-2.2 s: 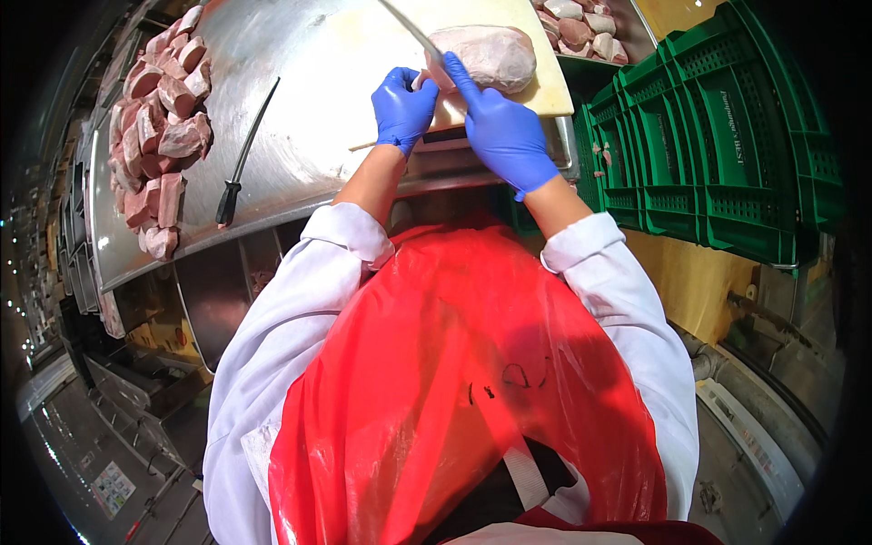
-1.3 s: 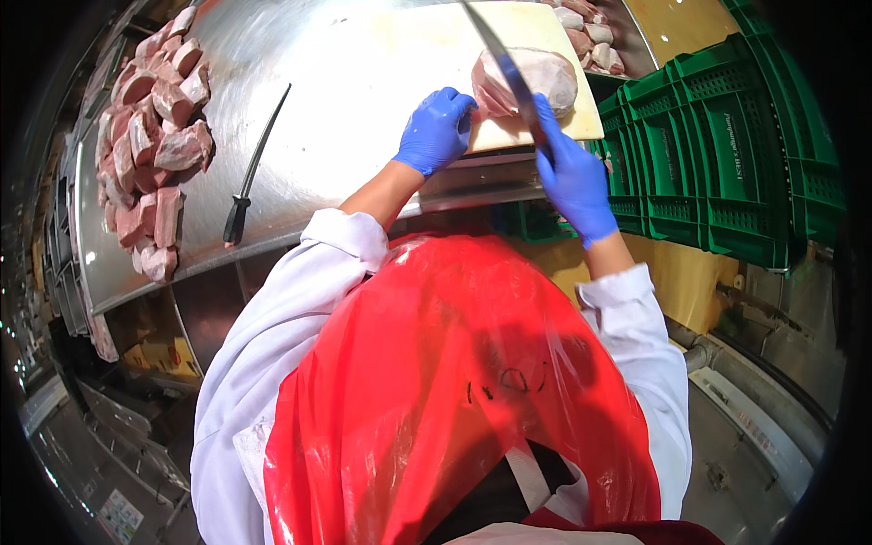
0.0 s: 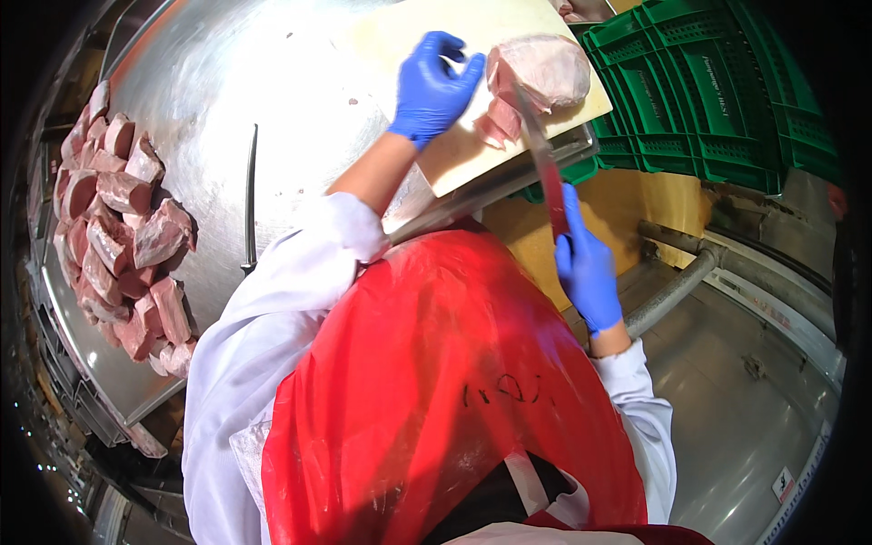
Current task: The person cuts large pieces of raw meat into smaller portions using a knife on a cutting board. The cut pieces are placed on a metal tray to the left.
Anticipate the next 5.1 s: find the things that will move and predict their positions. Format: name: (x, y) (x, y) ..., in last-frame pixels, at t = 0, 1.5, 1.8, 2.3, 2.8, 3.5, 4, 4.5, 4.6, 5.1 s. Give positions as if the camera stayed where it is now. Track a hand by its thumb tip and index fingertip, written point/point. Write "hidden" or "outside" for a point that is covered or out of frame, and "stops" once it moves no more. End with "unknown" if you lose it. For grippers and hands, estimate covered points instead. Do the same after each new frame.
large knife with black handle: (545, 166) (520, 32) (500, 88) (560, 100) (511, 112) (618, 177) (686, 198) (629, 159) (596, 124) (548, 112)
thin pink pork slice: hidden (495, 77) (487, 86) (467, 77) (444, 69) hidden hidden hidden hidden hidden
left hand: (484, 61)/(464, 51) (494, 61)/(487, 60) (483, 58)/(477, 59) (486, 82)/(473, 64) (492, 130)/(486, 127) (470, 103)/(464, 85) (643, 121)/(636, 96) outside outside (351, 100)/(345, 76)
right hand: (568, 239)/(575, 187) (516, 47)/(534, 20) (505, 135)/(513, 92) (575, 157)/(579, 91) (542, 177)/(532, 123) (632, 226)/(637, 174) (683, 221)/(699, 188) (627, 196)/(640, 154) (599, 160)/(615, 123) (586, 151)/(570, 119)

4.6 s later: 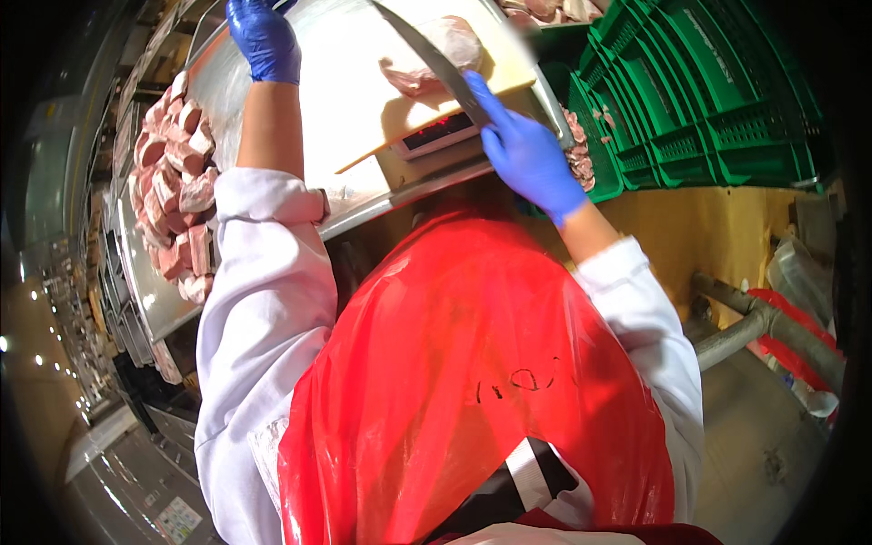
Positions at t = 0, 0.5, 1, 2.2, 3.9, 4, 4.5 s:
large knife with black handle: (458, 86) (437, 91) (468, 116) (617, 124) (428, 54) (394, 34) (420, 147)
left hand: outside (246, 111)/(254, 96) (305, 107)/(309, 96) (457, 75)/(460, 36) (394, 83)/(392, 79) (396, 83)/(398, 77) (398, 62)/(396, 60)
right hand: (490, 129)/(473, 78) (504, 129)/(454, 93) (532, 153)/(483, 113) (626, 160)/(635, 115) (437, 90)/(439, 31) (415, 81)/(411, 29) (432, 218)/(431, 154)

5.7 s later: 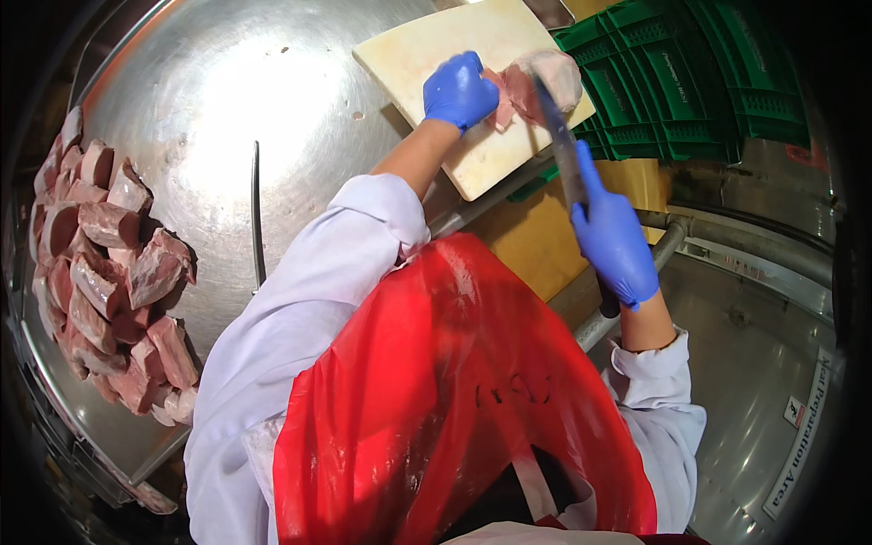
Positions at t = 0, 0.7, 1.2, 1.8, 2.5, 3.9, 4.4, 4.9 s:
large knife with black handle: (565, 157) (528, 104) (523, 110) (627, 161) (641, 185) (556, 59) (525, 105) (593, 137)
fat-edged pork slice: (499, 102) (496, 105) (496, 105) (552, 99) (606, 98) hidden hidden hidden
left hand: (490, 77)/(481, 72) (482, 78)/(477, 74) (472, 78)/(468, 77) (502, 134)/(493, 131) (605, 67)/(585, 45) (425, 46)/(433, 32) (368, 110)/(374, 80) (511, 111)/(497, 114)
right hand: (580, 200)/(582, 144) (550, 154)/(543, 106) (549, 162)/(540, 117) (640, 197)/(637, 165) (641, 212)/(648, 183) (554, 76)/(549, 61) (553, 145)/(545, 112) (610, 177)/(611, 144)

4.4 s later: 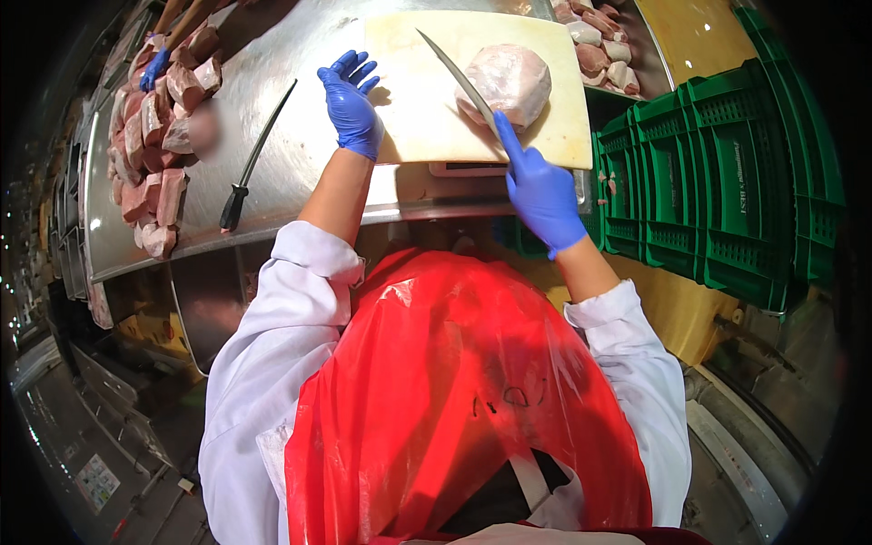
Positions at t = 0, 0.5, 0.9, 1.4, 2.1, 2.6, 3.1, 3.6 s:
large knife with black handle: (485, 109) (574, 178) (471, 105) (494, 146) (464, 180) (591, 250) (636, 282) (633, 257)
small pork scrap: hidden hidden (465, 115) (451, 110) (428, 86) (645, 82) hidden hidden
left hand: (319, 70)/(355, 54) (480, 117)/(465, 117) (464, 114)/(453, 118) (439, 110)/(434, 112) (423, 87)/(423, 90) (628, 70)/(634, 62) (465, 53)/(525, 99) (460, 91)/(494, 50)
right hand: (516, 169)/(500, 119) (583, 240)/(591, 192) (508, 167)/(495, 113) (514, 226)/(510, 157) (459, 265)/(472, 197) (560, 285)/(616, 261) (616, 307)/(654, 285) (619, 288)/(649, 260)

